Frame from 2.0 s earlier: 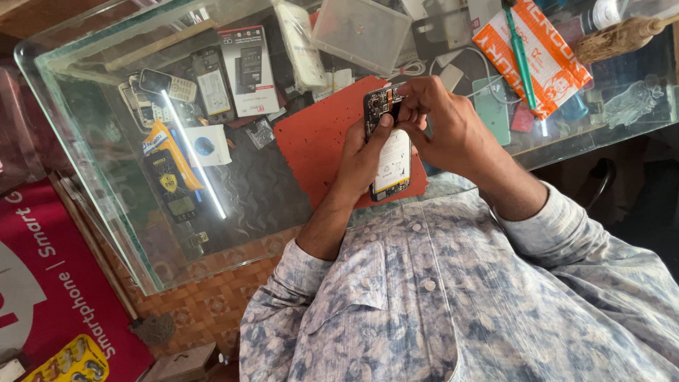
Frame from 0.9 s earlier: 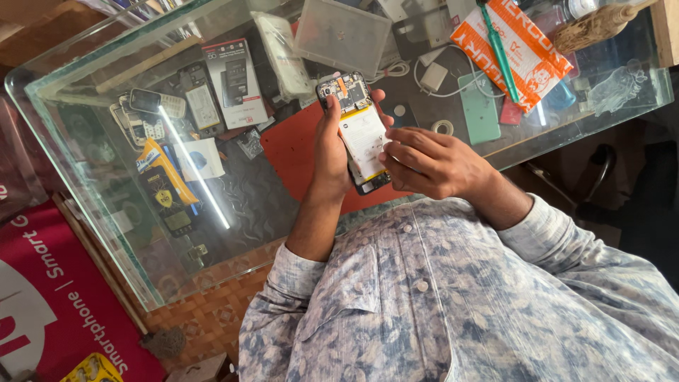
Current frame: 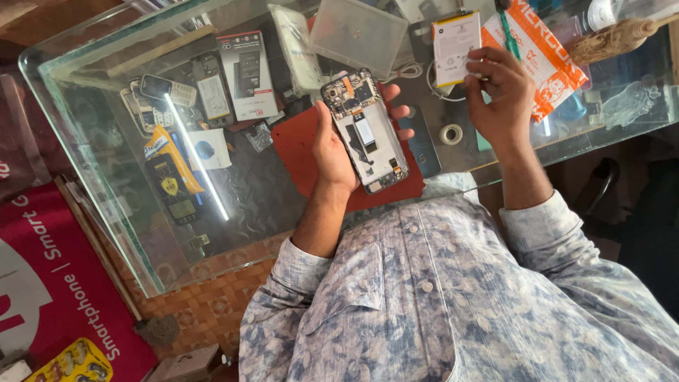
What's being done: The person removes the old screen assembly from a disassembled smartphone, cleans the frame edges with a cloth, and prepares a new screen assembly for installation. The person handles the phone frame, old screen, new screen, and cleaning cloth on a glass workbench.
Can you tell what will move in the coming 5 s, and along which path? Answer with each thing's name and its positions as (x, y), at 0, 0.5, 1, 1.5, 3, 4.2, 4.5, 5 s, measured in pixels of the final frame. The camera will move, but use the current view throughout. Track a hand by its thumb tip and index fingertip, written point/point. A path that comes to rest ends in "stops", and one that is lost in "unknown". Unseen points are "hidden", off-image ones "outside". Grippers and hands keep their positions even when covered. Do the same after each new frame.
smartphone frame with circuit board: (365, 131) (380, 139) (383, 142) (389, 139) (373, 131) (370, 123) (369, 118) (376, 115)
white battery with yellow edges: (457, 50) (466, 38) stops
left hand: (313, 102)/(372, 80) (341, 108)/(392, 100) (348, 117)/(396, 106) (351, 106)/(380, 85) (316, 102)/(367, 74) (307, 116)/(364, 75) (310, 115)/(360, 70) (364, 106)/(368, 77)
right hand: (472, 77)/(468, 64) (401, 123)/(413, 109) (388, 129)/(399, 105) (405, 130)/(398, 114) (415, 152)/(421, 138) (393, 179)/(389, 136) (395, 178)/(401, 127) (403, 165)/(428, 106)

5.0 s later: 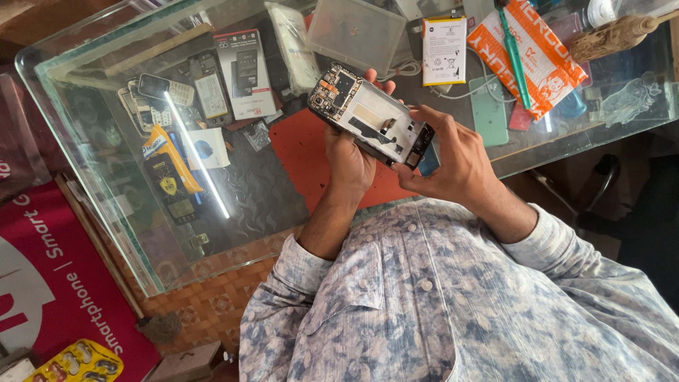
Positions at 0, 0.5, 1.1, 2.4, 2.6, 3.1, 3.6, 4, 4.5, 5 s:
smartphone frame with circuit board: (370, 117) (419, 58) (427, 44) (431, 37) stops
screen assembly with flex cable: hidden (358, 121) (366, 132) (398, 153) (398, 152) (382, 132) (394, 139) (390, 137) (372, 124) (363, 122)
left hand: (358, 108)/(362, 78) (330, 106)/(354, 84) (361, 118)/(361, 84) (376, 132)/(404, 101) (360, 125)/(405, 98) (328, 110)/(387, 85) (362, 112)/(394, 83) (357, 107)/(391, 80) (320, 108)/(363, 71) (308, 109)/(353, 70)
right hand: (398, 167)/(422, 108) (428, 121)/(474, 82) (416, 96)/(445, 67) (411, 136)/(421, 85) (437, 96)/(439, 67) (379, 169)/(417, 80) (406, 121)/(437, 64) (412, 119)/(435, 69) (379, 178)/(413, 92) (378, 193)/(408, 97)

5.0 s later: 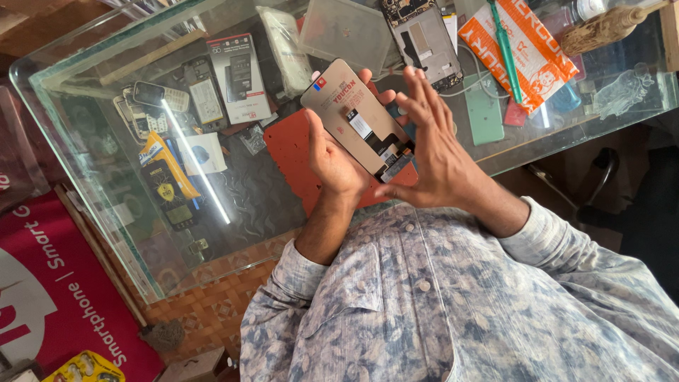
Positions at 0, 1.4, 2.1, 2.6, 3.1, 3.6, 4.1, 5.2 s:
screen assembly with flex cable: (358, 121) (373, 119) (382, 105) (379, 109) (406, 134) (401, 141) stops
left hand: (301, 110)/(345, 69) (364, 106)/(360, 69) (367, 77)/(383, 60) (369, 83)/(386, 65) (418, 124)/(408, 84) (417, 151)/(408, 112) (414, 153)/(408, 114) (419, 150)/(413, 115)
right hand: (375, 192)/(401, 94) (416, 160)/(422, 164) (422, 155)/(429, 155) (425, 157)/(429, 160) (459, 121)/(471, 89) (415, 119)/(432, 92) (413, 119)/(428, 101) (419, 118)/(432, 93)

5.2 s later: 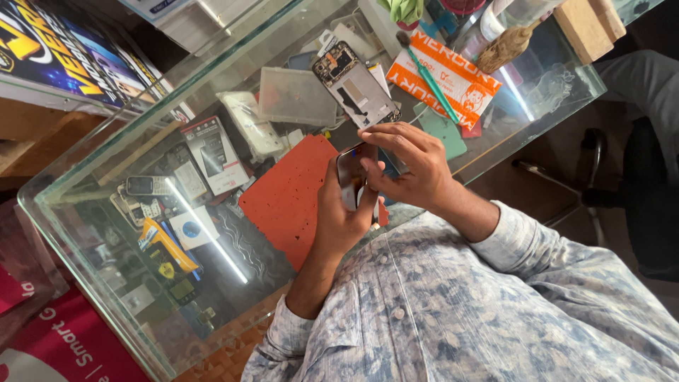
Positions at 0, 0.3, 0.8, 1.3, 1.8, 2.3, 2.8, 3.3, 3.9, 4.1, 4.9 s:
smartphone frame with circuit board: (355, 87) (355, 87) (355, 87) (355, 87) (355, 87) (355, 87) (355, 87) (355, 87) (353, 86) (348, 77) (307, 174)
screen assembly with flex cable: (358, 180) (361, 177) (374, 172) (379, 171) (349, 173) (351, 167) (358, 159) (410, 129) (423, 86) (423, 86) (400, 116)
green-handled brush: (429, 79) (429, 79) (429, 79) (429, 79) (429, 79) (436, 70) (431, 80) (368, 129) stops
orange and white Mercury packet: (443, 79) (443, 79) (443, 79) (443, 79) (443, 79) (443, 79) (423, 98) (341, 155) stops
left hand: (375, 183)/(363, 153) (375, 181)/(361, 145) (381, 183)/(366, 142) (391, 183)/(379, 147) (348, 164)/(341, 137) (339, 150)/(345, 131) (351, 148)/(343, 112) (398, 133)/(399, 124) (391, 134)/(370, 98) (376, 129)/(368, 111) (340, 213)/(328, 203)
right hand: (365, 157)/(367, 135) (361, 165)/(372, 151) (372, 154)/(379, 145) (394, 148)/(401, 139) (523, 113)/(528, 117) (448, 114)/(456, 97) (442, 101)/(455, 105) (407, 174)/(433, 110) (405, 126)/(447, 70) (410, 127)/(439, 77) (370, 159)/(372, 130)

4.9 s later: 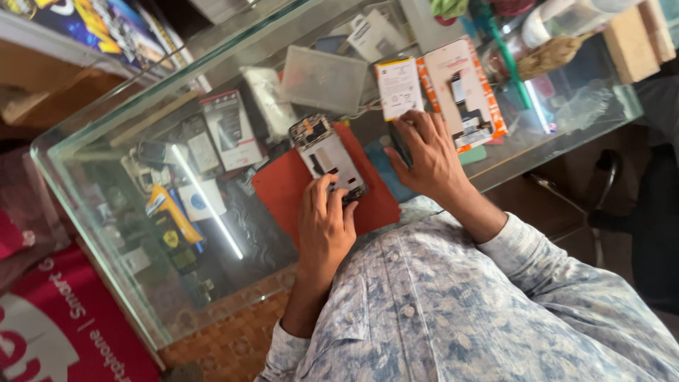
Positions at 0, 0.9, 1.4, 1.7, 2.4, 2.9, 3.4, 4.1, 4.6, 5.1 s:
smartphone frame with circuit board: (328, 159) (312, 154) (309, 152) (322, 155) (331, 154) (317, 179) (308, 182) (313, 171) (337, 173) (356, 184)
left hand: (354, 203)/(344, 191) (333, 201)/(328, 187) (329, 192)/(281, 174) (335, 190)/(303, 172) (349, 210)/(328, 182) (345, 211)/(315, 180) (348, 209)/(307, 179) (375, 207)/(321, 174) (390, 219)/(341, 181) (398, 230)/(355, 186)
right hand: (390, 152)/(396, 122) (360, 188)/(352, 165) (354, 198)/(348, 170) (356, 190)/(359, 168) (369, 193)/(377, 160) (375, 197)/(365, 177) (381, 197)/(378, 185) (382, 196)/(379, 188) (389, 193)/(392, 189) (394, 190)/(402, 190)

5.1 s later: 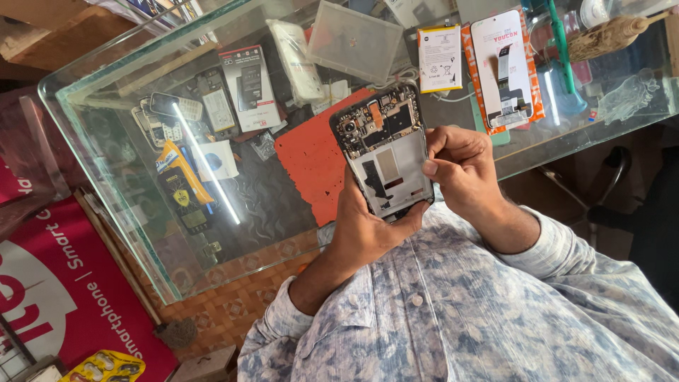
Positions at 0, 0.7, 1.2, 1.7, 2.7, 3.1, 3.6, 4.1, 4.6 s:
smartphone frame with circuit board: (385, 154) (405, 165) (400, 162) (397, 159) (340, 148) (341, 152) (345, 148) stops
left hand: (425, 208)/(384, 156) (427, 212)/(395, 166) (421, 212)/(387, 167) (421, 208)/(388, 164) (366, 177)/(322, 144) (343, 163)/(320, 149) (338, 166)/(316, 150) (314, 163)/(294, 154) (315, 161)/(268, 147)
right hand: (425, 165)/(432, 166) (444, 159)/(446, 174) (444, 139)/(440, 147) (435, 134)/(437, 141) (488, 93)/(505, 102) (664, 2)/(677, 17) unknown

